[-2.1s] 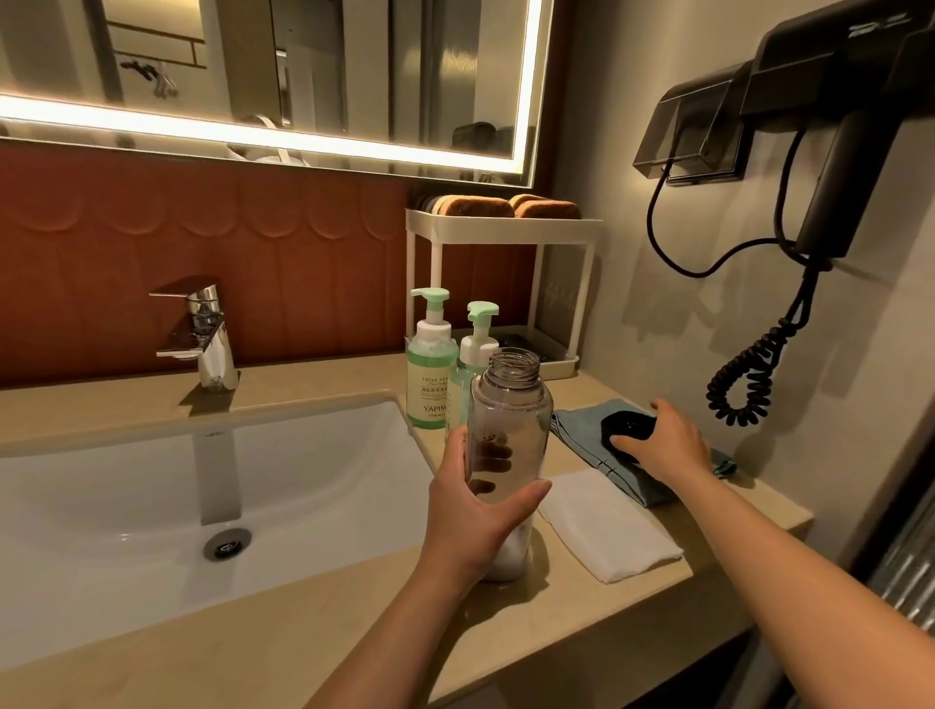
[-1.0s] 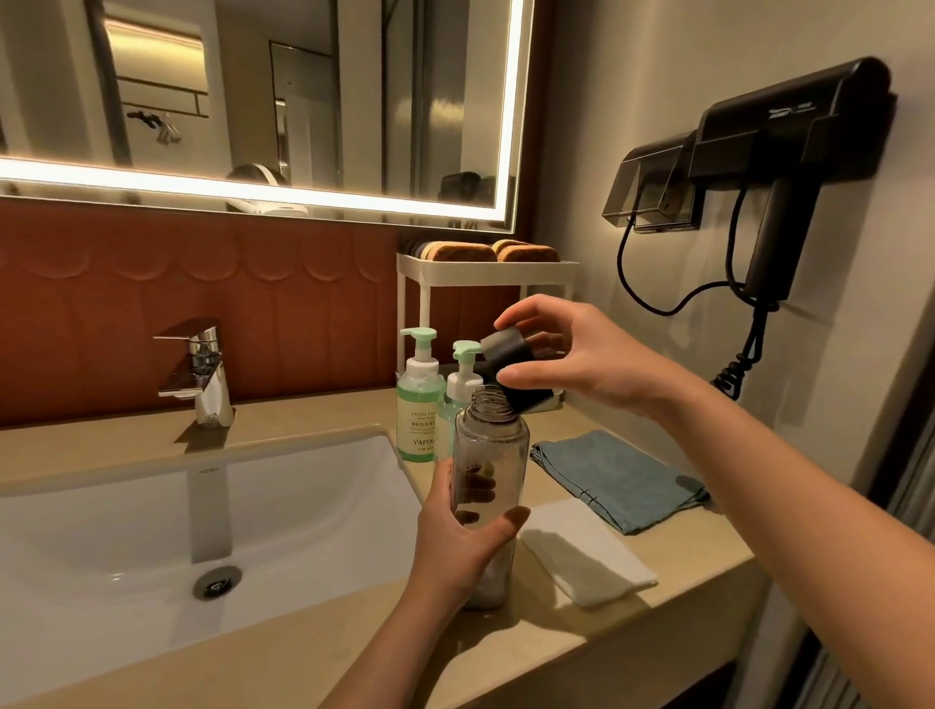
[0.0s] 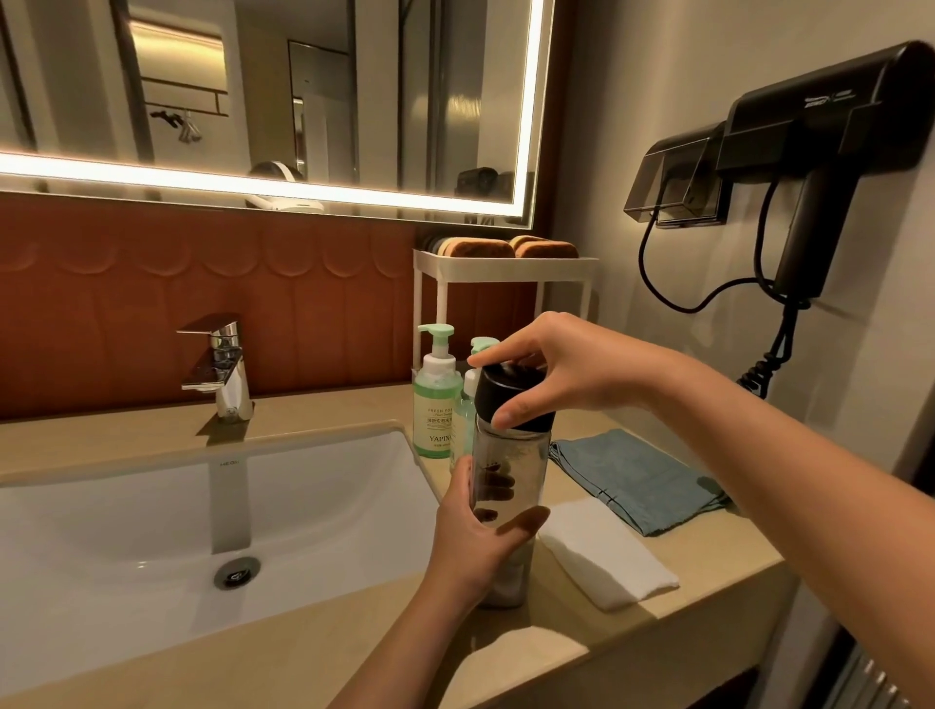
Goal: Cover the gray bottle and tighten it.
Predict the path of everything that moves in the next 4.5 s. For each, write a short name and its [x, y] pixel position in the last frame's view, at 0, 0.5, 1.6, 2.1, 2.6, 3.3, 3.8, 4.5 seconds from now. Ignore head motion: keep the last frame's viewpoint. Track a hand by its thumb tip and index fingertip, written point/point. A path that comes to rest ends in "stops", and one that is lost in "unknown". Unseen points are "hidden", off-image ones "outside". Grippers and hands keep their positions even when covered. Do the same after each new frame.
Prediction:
gray translucent bottle: [508, 491] [507, 493] [506, 494] [507, 495] [506, 496] [503, 497] [497, 491] [523, 432]
black bottle cap: [513, 396] [510, 394] [507, 409] [512, 405] [512, 406] [493, 397] [498, 392] [507, 361]
left hand: [554, 508]/[498, 443] [558, 506]/[498, 449] [552, 511]/[491, 446] [555, 508]/[508, 450] [551, 506]/[505, 451] [548, 503]/[496, 439] [548, 508]/[504, 445] [537, 453]/[484, 409]
right hand: [485, 409]/[455, 355] [481, 408]/[450, 358] [452, 372]/[520, 371] [471, 400]/[483, 381] [489, 423]/[485, 381] [443, 426]/[481, 397] [457, 411]/[463, 368] [498, 339]/[504, 357]

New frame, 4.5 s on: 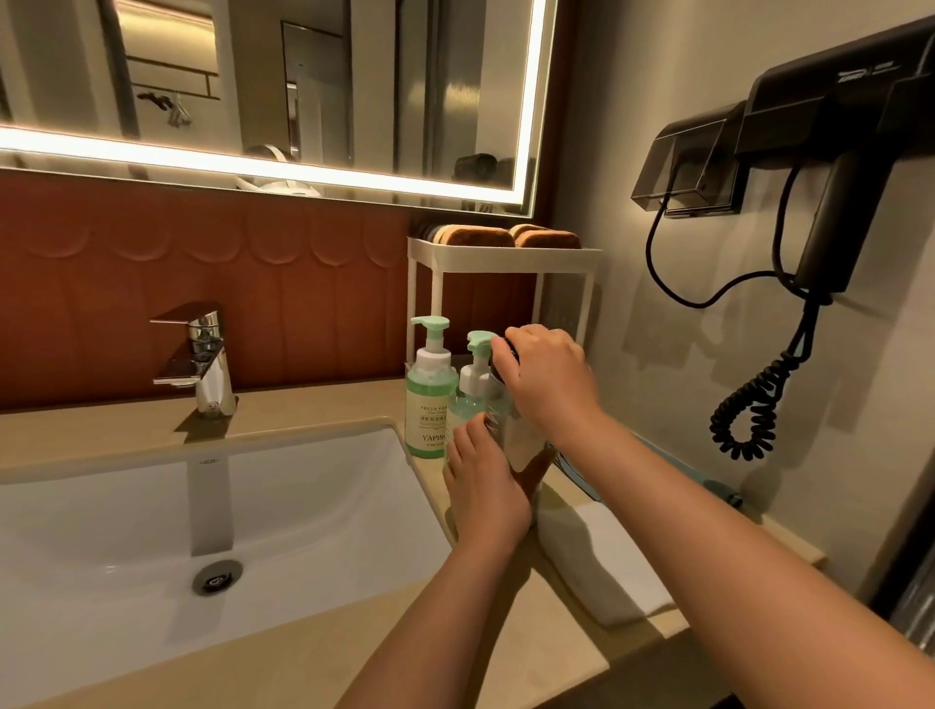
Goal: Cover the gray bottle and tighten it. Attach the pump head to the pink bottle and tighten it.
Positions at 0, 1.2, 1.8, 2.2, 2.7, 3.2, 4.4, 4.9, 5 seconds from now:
gray translucent bottle: [523, 436] [503, 434] hidden hidden hidden hidden hidden hidden hidden
left hand: [536, 456]/[481, 408] [252, 599]/[254, 556] outside unknown
right hand: [497, 334]/[503, 352] [294, 472]/[294, 467] outside outside outside outside outside outside outside

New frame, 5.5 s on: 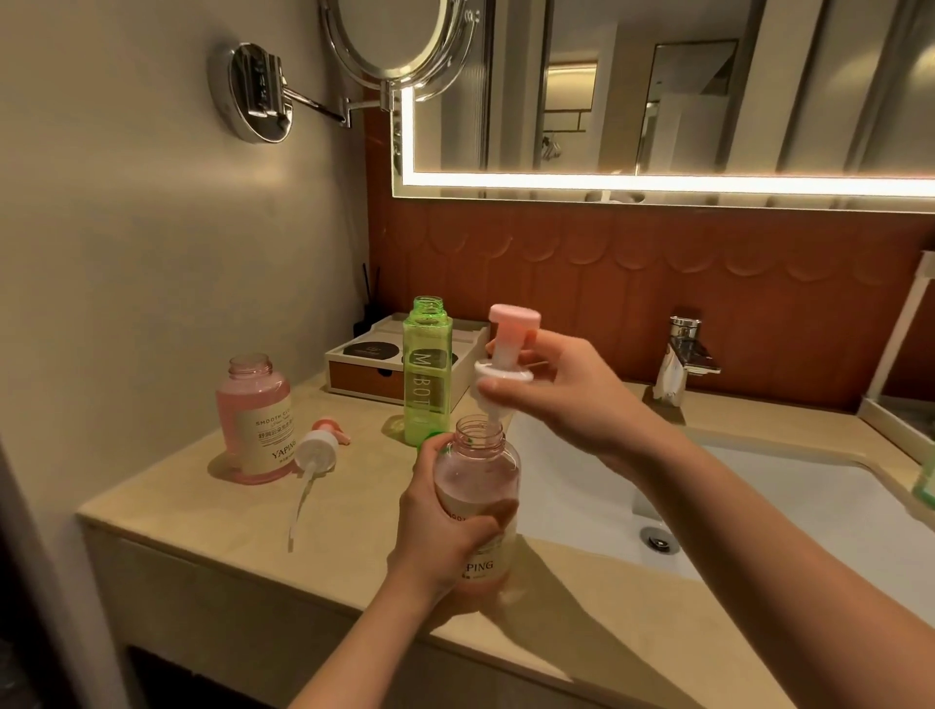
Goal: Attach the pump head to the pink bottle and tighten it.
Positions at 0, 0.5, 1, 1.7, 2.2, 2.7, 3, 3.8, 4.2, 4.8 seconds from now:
pale pink soap bottle: [478, 501] [478, 502] [479, 505] [480, 505] [483, 504] [483, 506] [483, 505] [482, 522] [460, 514] [410, 495]
pink and white pump head: [505, 365] [481, 391] [480, 408] [481, 407] [483, 409] [480, 417] [485, 408] [484, 416] [464, 413] [414, 402]
left hand: [513, 516]/[469, 441] [511, 514]/[463, 435] [515, 514]/[471, 439] [520, 510]/[471, 423] [520, 514]/[475, 431] [521, 513]/[477, 437] [532, 508]/[475, 426] [499, 525]/[491, 456] [507, 513]/[446, 431] [413, 531]/[380, 436]
right hand: [472, 380]/[475, 348] [465, 407]/[455, 369] [446, 440]/[455, 371] [424, 422]/[448, 380] [448, 425]/[461, 391] [471, 426]/[461, 400] [430, 425]/[467, 410] [430, 438]/[450, 427] [410, 414]/[426, 403] [373, 463]/[396, 402]

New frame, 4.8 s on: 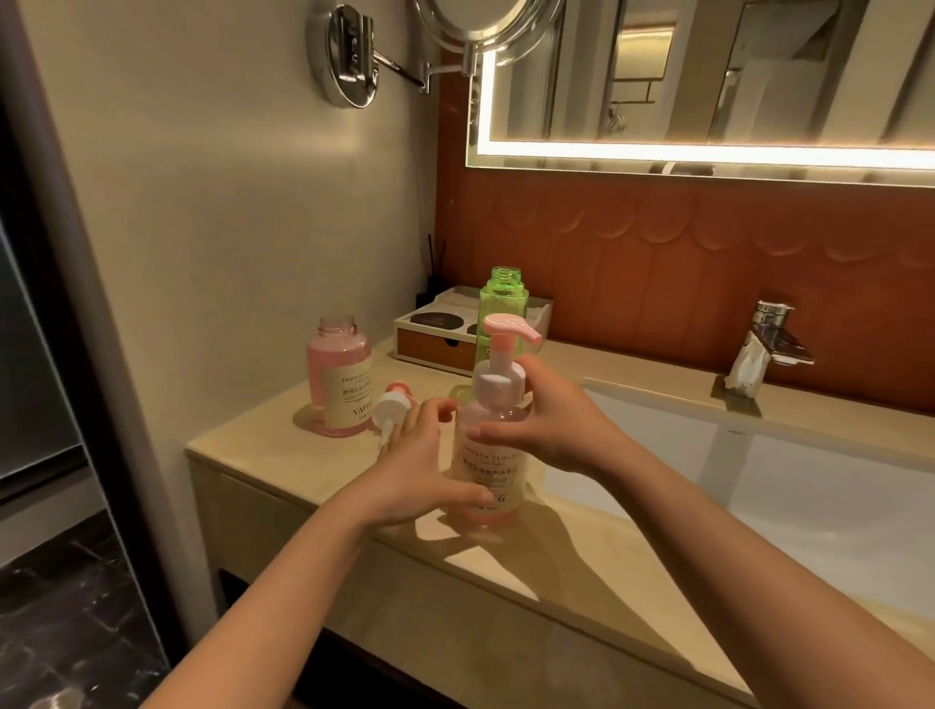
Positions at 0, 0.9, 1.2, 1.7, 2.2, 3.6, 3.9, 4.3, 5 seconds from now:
pale pink soap bottle: [489, 456] [430, 382] [421, 371] stops
pink and white pump head: [501, 365] [435, 313] [426, 307] stops
darker pink soap bottle: [340, 379] [340, 375] [337, 376] [318, 389] [312, 394] [552, 463] stops
pink and white pump head: [392, 409] [392, 409] [392, 409] [379, 395] [387, 393] [692, 293] [621, 298] [557, 375] [560, 381]
left hand: [491, 490]/[458, 398] [375, 360]/[326, 327] [365, 366]/[329, 328] [348, 382]/[314, 338] [349, 390]/[317, 345] [595, 466]/[542, 395] [586, 467]/[538, 397] [579, 467]/[537, 402] [581, 472]/[544, 401]
right hand: [461, 421]/[480, 365] [410, 354]/[438, 334] [407, 344]/[438, 319] [363, 396]/[381, 386] [368, 409]/[386, 388] [697, 263]/[690, 266] [598, 299]/[597, 281] [542, 376]/[530, 356] [553, 386]/[537, 367]

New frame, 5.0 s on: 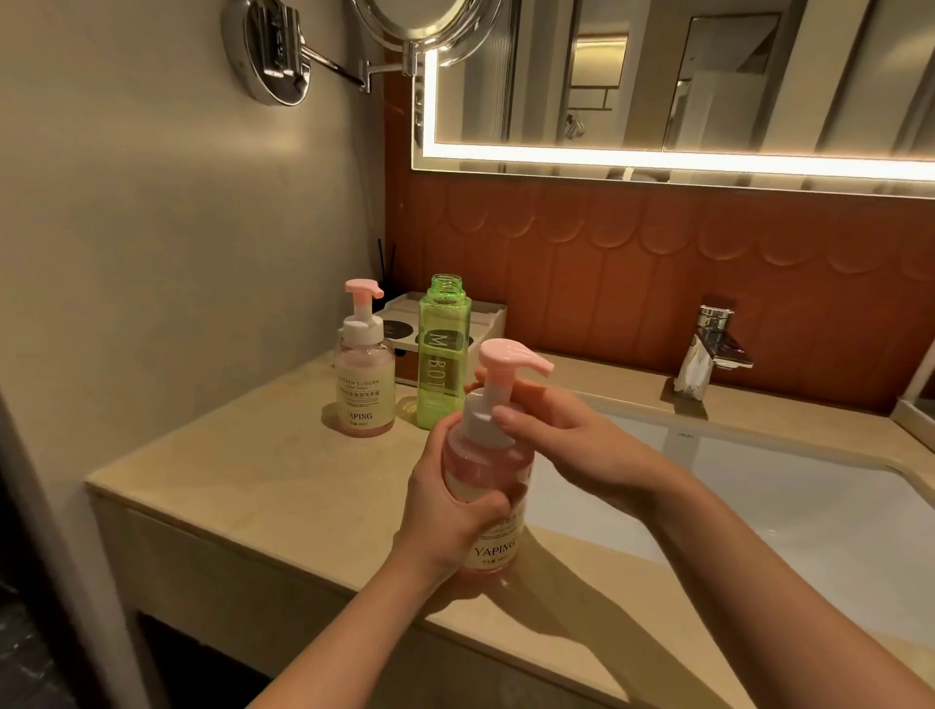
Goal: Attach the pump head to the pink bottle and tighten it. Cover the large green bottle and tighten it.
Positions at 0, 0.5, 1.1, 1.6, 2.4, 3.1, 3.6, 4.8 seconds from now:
darker pink soap bottle: [488, 493] [487, 494] [492, 494] [493, 501] [481, 509] [397, 500] [303, 439] [289, 391]
pink and white pump head: [492, 401] [491, 404] [498, 405] [501, 398] [490, 395] [399, 403] [302, 354] [284, 317]
green bottle cap: [441, 427] [441, 427] [441, 427] [441, 427] [441, 427] [441, 427] [444, 441] [516, 396]
left hand: [516, 498]/[481, 420] [514, 500]/[482, 425] [518, 502]/[485, 423] [530, 506]/[494, 425] [516, 504]/[494, 435] [414, 497]/[387, 416] [334, 424]/[285, 366] [399, 356]/[348, 318]
right hand: [482, 407]/[465, 387] [485, 404]/[463, 391] [478, 415]/[463, 393] [443, 423]/[492, 396] [437, 411]/[448, 403] [383, 423]/[370, 384] [437, 433]/[446, 396] [497, 407]/[523, 363]

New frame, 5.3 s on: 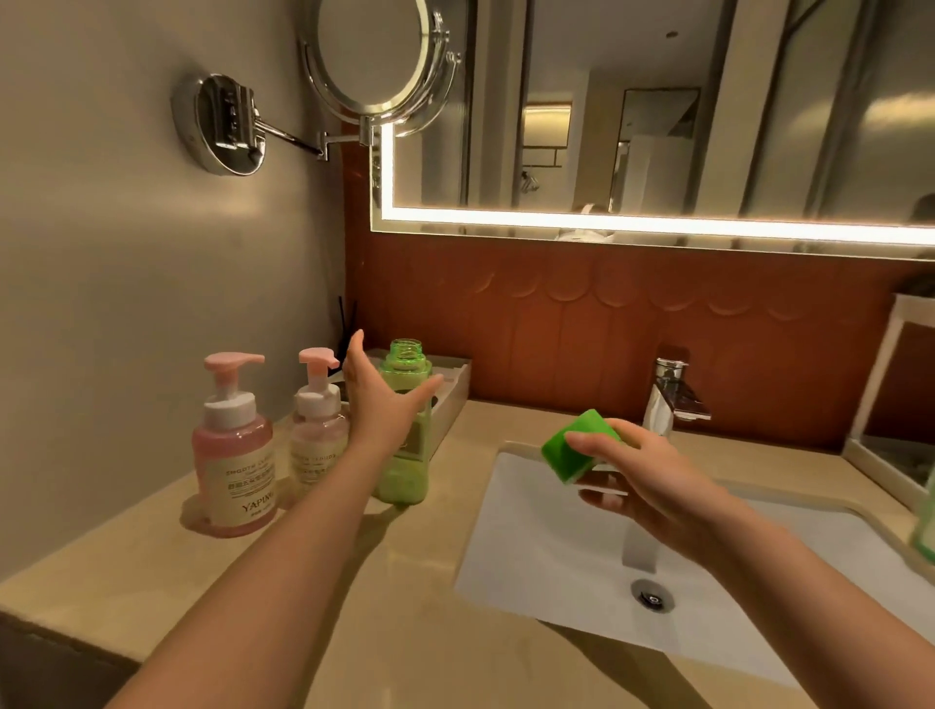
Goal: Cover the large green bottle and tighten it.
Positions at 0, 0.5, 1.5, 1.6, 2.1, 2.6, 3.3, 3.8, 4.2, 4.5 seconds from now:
tall green bottle: [405, 424] [424, 450] [463, 529] stops
green bottle cap: [579, 446] [589, 431] [472, 393] [470, 400] [457, 413] [444, 412] [464, 418] [452, 427] [466, 421] [465, 422]
left hand: [438, 376]/[360, 327] [467, 394]/[432, 376] [517, 485]/[475, 425] [515, 483]/[473, 425] [513, 485]/[478, 433] [514, 477]/[467, 423] [513, 483]/[475, 429] [527, 481]/[475, 435] [512, 486]/[477, 431] [526, 482]/[472, 434]
right hand: [561, 442]/[559, 428] [575, 421]/[573, 414] [451, 396]/[438, 331] [446, 402]/[432, 342] [422, 435]/[433, 371] [382, 414]/[431, 383] [417, 403]/[416, 373] [386, 365]/[419, 383] [444, 401]/[415, 382] [406, 402]/[417, 381]

